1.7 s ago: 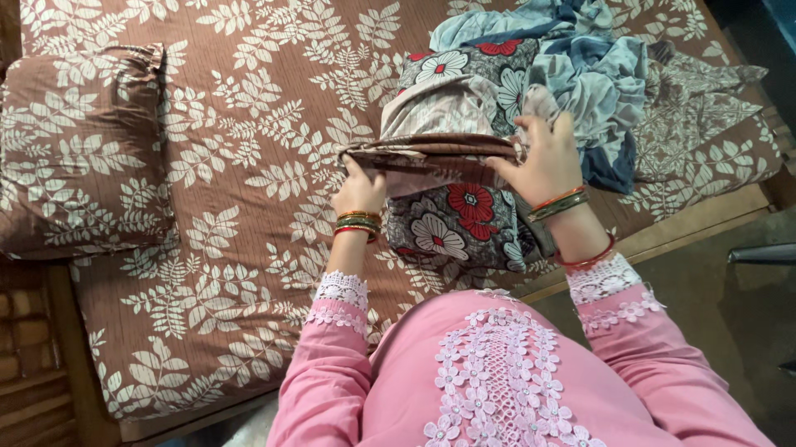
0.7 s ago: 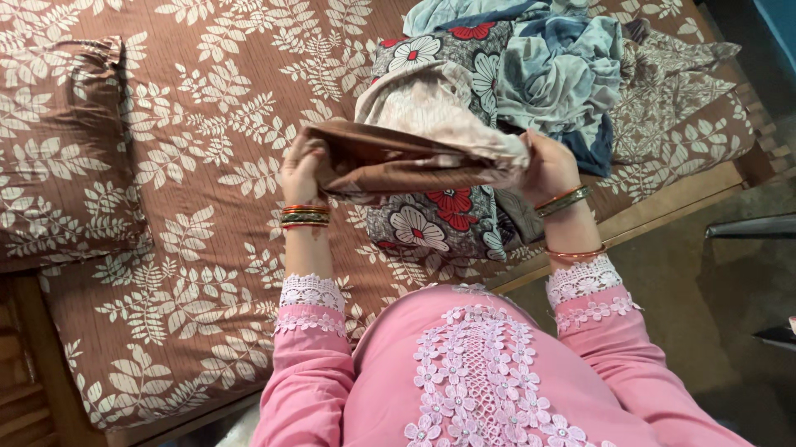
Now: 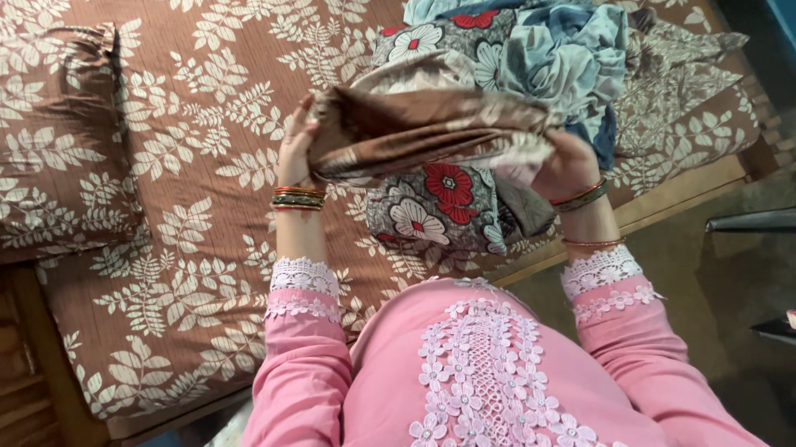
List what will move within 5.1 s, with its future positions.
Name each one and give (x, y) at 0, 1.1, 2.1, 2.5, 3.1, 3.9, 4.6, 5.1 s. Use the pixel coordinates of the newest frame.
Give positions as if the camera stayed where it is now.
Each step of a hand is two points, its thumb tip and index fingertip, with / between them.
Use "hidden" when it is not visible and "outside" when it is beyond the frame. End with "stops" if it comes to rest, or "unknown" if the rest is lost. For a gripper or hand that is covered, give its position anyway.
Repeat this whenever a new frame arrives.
brown leaf-print pillowcase: (429, 124) (470, 158) (524, 182) (482, 158) (465, 118) (434, 105) (386, 121) (288, 17)
left hand: (318, 125)/(311, 96) (333, 143)/(347, 138) (425, 259)/(476, 209) (440, 134)/(435, 127) (229, 128)/(244, 127) (452, 121)/(449, 83) (237, 98)/(247, 92) (246, 87)/(244, 77)
right hand: (551, 130)/(515, 121) (588, 140)/(559, 105) (513, 106)/(493, 84) (514, 104)/(488, 95) (703, 89)/(726, 75) (476, 113)/(468, 88) (543, 58)/(511, 51) unknown

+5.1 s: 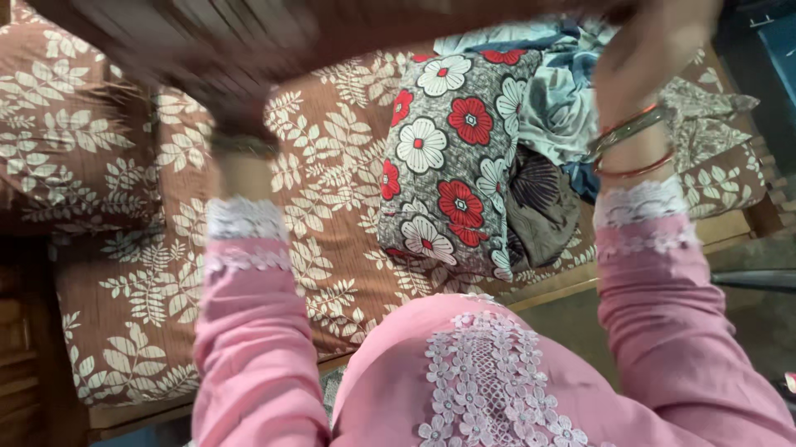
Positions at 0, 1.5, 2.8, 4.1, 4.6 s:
brown leaf-print pillowcase: (323, 31) (331, 140) (348, 155) (403, 133) (394, 74)
grey pillow with red and white flowers: (454, 159) (461, 143) (522, 210) (514, 190) (514, 190)
left hand: (275, 93)/(274, 83) (278, 194)/(263, 193) (330, 129)/(316, 128) (271, 106)/(284, 104) (287, 54)/(284, 37)

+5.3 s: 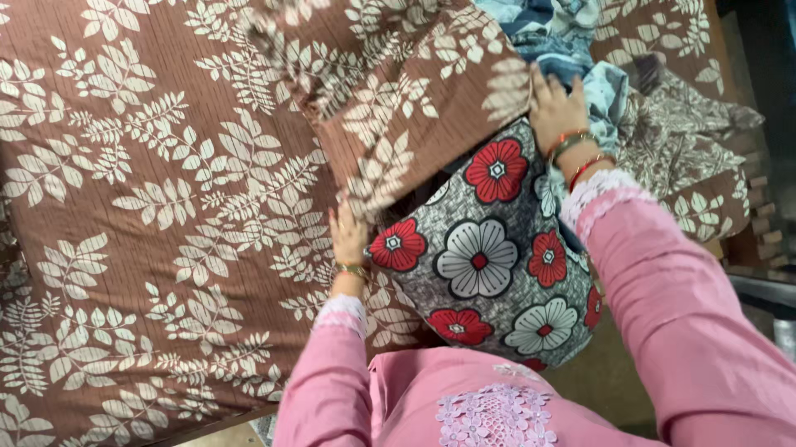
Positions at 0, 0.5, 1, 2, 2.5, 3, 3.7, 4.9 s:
brown leaf-print pillowcase: (404, 99) (393, 112) (398, 123) (416, 128) (410, 121) (402, 106) (384, 94) (395, 104)
grey pillow with red and white flowers: (498, 248) (498, 248) (477, 245) (502, 239) (514, 216) (503, 220) (487, 216) (486, 235)
left hand: (363, 218)/(357, 197) (397, 237)/(382, 219) (368, 233)/(374, 222) (385, 251)/(386, 246) (406, 233)/(406, 231) (443, 206)/(432, 199) (388, 174)/(375, 153) (450, 180)/(450, 145)
right hand: (533, 112)/(532, 88) (543, 185)/(522, 165) (524, 158)/(513, 152) (521, 217)/(518, 198) (450, 221)/(453, 184) (491, 153)/(495, 116) (429, 193)/(403, 180) (498, 157)/(526, 155)

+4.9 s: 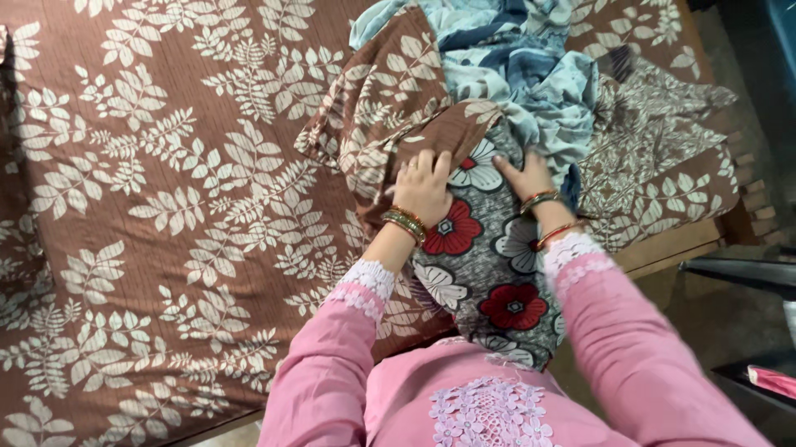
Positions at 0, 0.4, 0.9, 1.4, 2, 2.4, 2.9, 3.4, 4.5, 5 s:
brown leaf-print pillowcase: (386, 112) (391, 107) (405, 115) (397, 123) (403, 131) (433, 134) (430, 127) (436, 125) (421, 122) (436, 115)
grey pillow with red and white flowers: (483, 242) (477, 245) (483, 260) (483, 259) (503, 249) (501, 239) (487, 244) (512, 218) (498, 265) (495, 255)
left hand: (444, 187)/(443, 152) (438, 156)/(441, 143) (458, 148)/(460, 135) (439, 142)/(445, 131) (479, 141)/(477, 137) (522, 200)/(519, 190) (401, 204)/(395, 198) (448, 221)/(447, 200) (454, 169)/(452, 150) (470, 167)/(446, 134)
right hand: (493, 161)/(522, 157) (479, 193)/(532, 176) (475, 202)/(506, 204) (448, 222)/(477, 179) (450, 205)/(455, 184) (457, 168)/(462, 157) (478, 204)/(482, 192) (461, 222)/(471, 197) (435, 210)/(432, 184) (421, 172)/(423, 154)

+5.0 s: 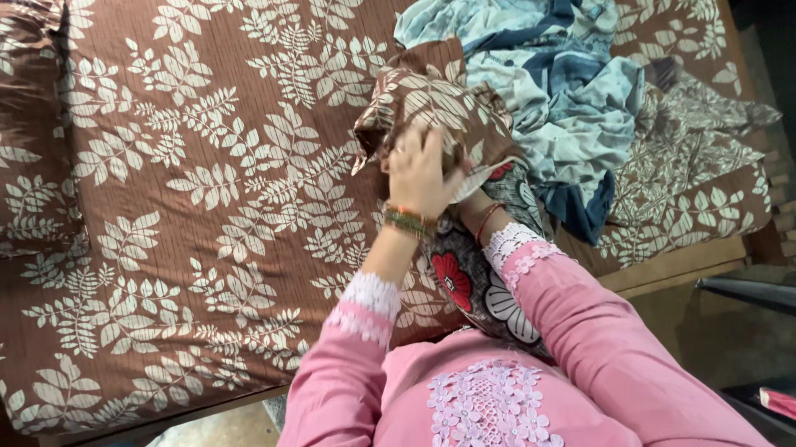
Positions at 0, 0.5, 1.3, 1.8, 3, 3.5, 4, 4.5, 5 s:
brown leaf-print pillowcase: (429, 109) (423, 105) (399, 123) (389, 127) (377, 141) (372, 148) (351, 153) (390, 161) (455, 126)
grey pillow with red and white flowers: (485, 255) (474, 246) (455, 246) (436, 259) (504, 231) (495, 218) (494, 218) (520, 229) (503, 240)
left hand: (462, 164)/(439, 129) (442, 129)/(422, 123) (398, 183)/(386, 141) (410, 194)/(414, 160) (449, 165)/(449, 158) (354, 148)/(356, 132) (369, 161)/(371, 141) (463, 216)/(470, 197) (438, 239)/(444, 196)
right hand: (415, 167)/(418, 149) (417, 150)/(423, 141) (478, 191)/(471, 177) (449, 205)/(456, 196) (407, 178)/(418, 154) (386, 198)/(382, 173) (379, 207)/(371, 181) (404, 162)/(413, 156) (520, 172)/(531, 163)

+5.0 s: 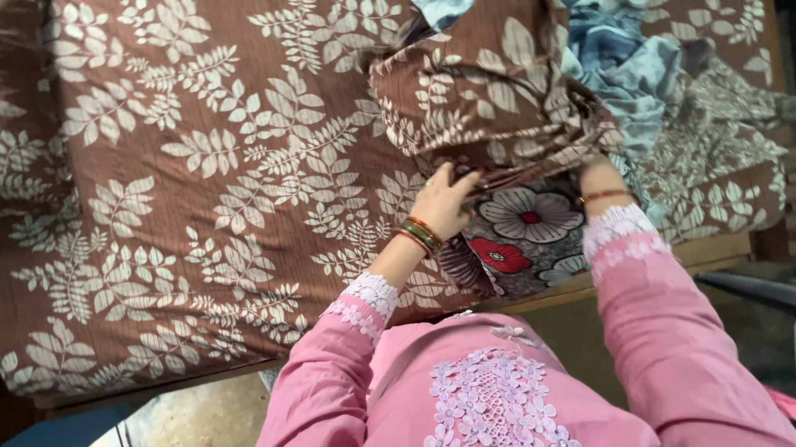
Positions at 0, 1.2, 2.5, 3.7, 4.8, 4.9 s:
brown leaf-print pillowcase: (491, 99) (380, 142) (363, 116) (378, 132) (373, 143) (372, 145)
grey pillow with red and white flowers: (522, 223) (425, 267) (479, 220) (494, 196) (495, 200) (488, 209)
left hand: (466, 213)/(477, 170) (350, 228)/(340, 213) (400, 162)/(397, 127) (413, 142)/(407, 118) (420, 200)/(399, 164) (401, 204)/(388, 169)
right hand: (549, 155)/(561, 147) (418, 240)/(416, 223) (438, 210)/(441, 165) (389, 186)/(384, 161) (432, 219)/(419, 195) (450, 214)/(433, 188)

